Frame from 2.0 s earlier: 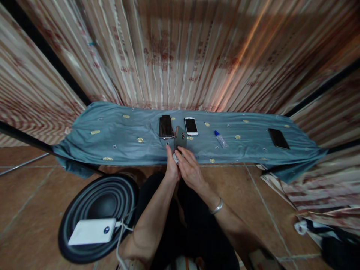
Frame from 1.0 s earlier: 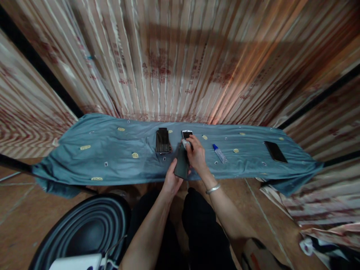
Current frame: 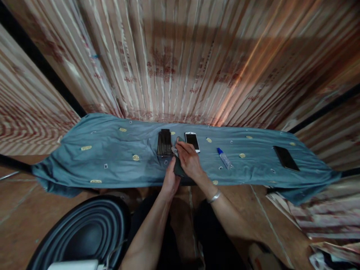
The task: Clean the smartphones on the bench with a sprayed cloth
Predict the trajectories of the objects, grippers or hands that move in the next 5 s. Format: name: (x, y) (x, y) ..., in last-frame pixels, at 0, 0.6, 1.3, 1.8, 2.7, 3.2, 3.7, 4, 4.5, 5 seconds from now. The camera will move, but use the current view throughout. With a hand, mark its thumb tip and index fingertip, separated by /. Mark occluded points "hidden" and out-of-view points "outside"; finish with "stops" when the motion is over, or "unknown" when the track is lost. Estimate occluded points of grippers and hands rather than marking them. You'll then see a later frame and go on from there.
dark green smartphone: (181, 161) (188, 161) (190, 161) (189, 161) (187, 163) (188, 163) (183, 159) (188, 164) (189, 164) (182, 158)
small white cleaning cloth: (174, 150) (192, 143) (196, 145) (200, 145) (186, 151) (194, 149) (182, 160) (184, 154) (196, 146) (189, 149)
left hand: (175, 156)/(179, 154) (183, 159)/(189, 157) (183, 161)/(189, 158) (182, 161)/(188, 159) (180, 162)/(184, 157) (181, 162)/(189, 160) (173, 160)/(181, 155) (180, 162)/(187, 158) (183, 164)/(190, 161) (174, 161)/(182, 156)
right hand: (179, 151)/(172, 144) (195, 144)/(190, 139) (199, 148)/(195, 142) (201, 145)/(196, 146) (190, 156)/(183, 149) (196, 151)/(191, 146) (185, 165)/(179, 159) (188, 158)/(181, 151) (198, 148)/(193, 144) (194, 160)/(189, 147)

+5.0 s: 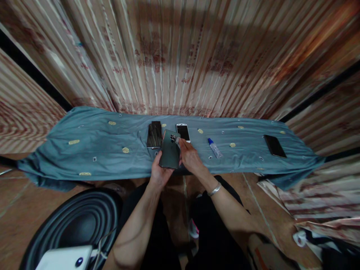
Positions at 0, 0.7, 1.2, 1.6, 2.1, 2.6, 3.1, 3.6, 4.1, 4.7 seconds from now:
dark green smartphone: (170, 149) (168, 147) (176, 155) (180, 154) (178, 152) (179, 155) (179, 155) (177, 157) (171, 154) (159, 151)
small white cleaning cloth: (178, 140) (161, 164) (172, 145) (186, 136) (187, 147) (193, 149) (192, 138) (180, 138) (166, 149) (160, 166)
left hand: (161, 152)/(170, 147) (153, 150)/(170, 147) (164, 152)/(174, 150) (180, 160)/(178, 152) (183, 165)/(173, 147) (165, 151)/(173, 152) (168, 155)/(181, 152) (170, 155)/(179, 151) (162, 153)/(172, 148) (147, 151)/(164, 149)
right hand: (183, 151)/(177, 138) (167, 171)/(158, 163) (177, 150)/(169, 142) (188, 137)/(183, 136) (183, 140)/(183, 145) (189, 141)/(190, 145) (189, 139)/(187, 143) (178, 148)/(178, 135) (168, 160)/(164, 147) (168, 174)/(156, 165)

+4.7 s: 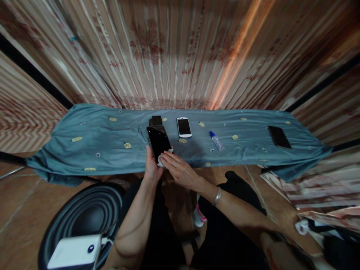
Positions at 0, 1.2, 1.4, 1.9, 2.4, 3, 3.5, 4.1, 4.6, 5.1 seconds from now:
dark green smartphone: (160, 145) (177, 151) (178, 152) (172, 149) (165, 145) (157, 145) (163, 146) (177, 152) (182, 156) (182, 158)
small white cleaning cloth: (162, 160) (178, 134) (175, 135) (165, 144) (160, 157) (168, 157) (172, 153) (183, 137) (181, 137) (177, 139)
left hand: (148, 145)/(165, 143) (170, 151)/(178, 148) (172, 151)/(179, 148) (162, 149)/(170, 143) (151, 146)/(165, 150) (144, 146)/(161, 142) (152, 146)/(166, 143) (165, 151)/(179, 149) (172, 152)/(182, 149) (172, 152)/(182, 147)
right hand: (170, 167)/(158, 159) (184, 141)/(177, 131) (181, 141)/(173, 131) (172, 152)/(164, 142) (167, 167)/(157, 159) (175, 168)/(163, 160) (180, 160)/(171, 151) (189, 144)/(182, 134) (188, 143)/(181, 134) (183, 144)/(175, 135)

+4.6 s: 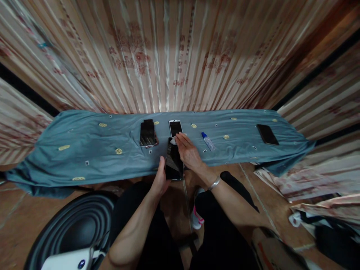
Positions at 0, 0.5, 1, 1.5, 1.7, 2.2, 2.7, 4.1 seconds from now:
dark green smartphone: (174, 159) (174, 161) (166, 154) (157, 151) (161, 152) (175, 158) stops
small white cleaning cloth: (173, 140) (169, 143) (159, 158) (160, 166) (177, 149) (191, 147) (191, 149) (196, 151)
left hand: (164, 156)/(175, 153) (164, 156)/(175, 150) (154, 155)/(167, 151) (144, 152)/(158, 150) (150, 152)/(164, 149) (165, 156)/(178, 156) (165, 155)/(176, 156) (167, 154)/(175, 154)
right hand: (180, 146)/(172, 138) (175, 148)/(167, 139) (166, 166)/(156, 157) (166, 170)/(158, 165) (180, 148)/(173, 147) (184, 136)/(182, 139) (185, 135)/(183, 140) (189, 144)/(184, 141)

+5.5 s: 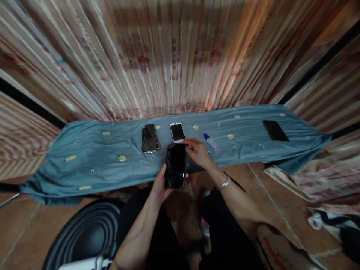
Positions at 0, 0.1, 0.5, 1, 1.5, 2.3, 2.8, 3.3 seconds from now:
dark green smartphone: (175, 165) (176, 164) (178, 161) (180, 166) (175, 166) (177, 168) (180, 174) (181, 168)
small white cleaning cloth: (190, 149) (190, 148) (193, 151) (192, 153) (186, 157) (187, 158) (189, 161) hidden
left hand: (167, 164)/(179, 164) (166, 163)/(178, 163) (167, 160)/(180, 158) (169, 161)/(184, 160) (164, 162)/(182, 165) (165, 158)/(163, 155) (167, 154)/(165, 158) (168, 161)/(168, 158)
right hand: (186, 147)/(179, 145) (185, 145)/(180, 145) (183, 143)/(180, 141) (183, 146)/(180, 145) (177, 149)/(174, 152) (177, 149)/(176, 153) (178, 153)/(176, 157) (179, 155)/(176, 159)

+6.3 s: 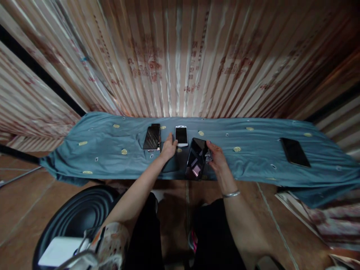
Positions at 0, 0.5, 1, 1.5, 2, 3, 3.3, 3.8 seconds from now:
dark green smartphone: (196, 158) (197, 159) (197, 160) (197, 162) (181, 163) (167, 165) (164, 165) (165, 168)
small white cleaning cloth: (208, 157) (210, 156) (209, 156) (210, 158) (194, 157) (170, 148) (160, 149) (157, 154)
clear screen protector: hidden (168, 147) (168, 151) (171, 156) (169, 153) hidden hidden hidden
left hand: (177, 141)/(174, 134) (181, 134)/(178, 129) (183, 143)/(179, 132) (175, 175)/(177, 165) (171, 154)/(183, 156) (158, 158)/(172, 157) (154, 158)/(168, 155) (155, 160)/(170, 154)
right hand: (205, 141)/(205, 147) (207, 141)/(205, 145) (206, 141)/(205, 146) (206, 143)/(206, 148) (188, 142)/(189, 149) (166, 152)/(167, 137) (167, 154)/(160, 143) (162, 158)/(153, 151)

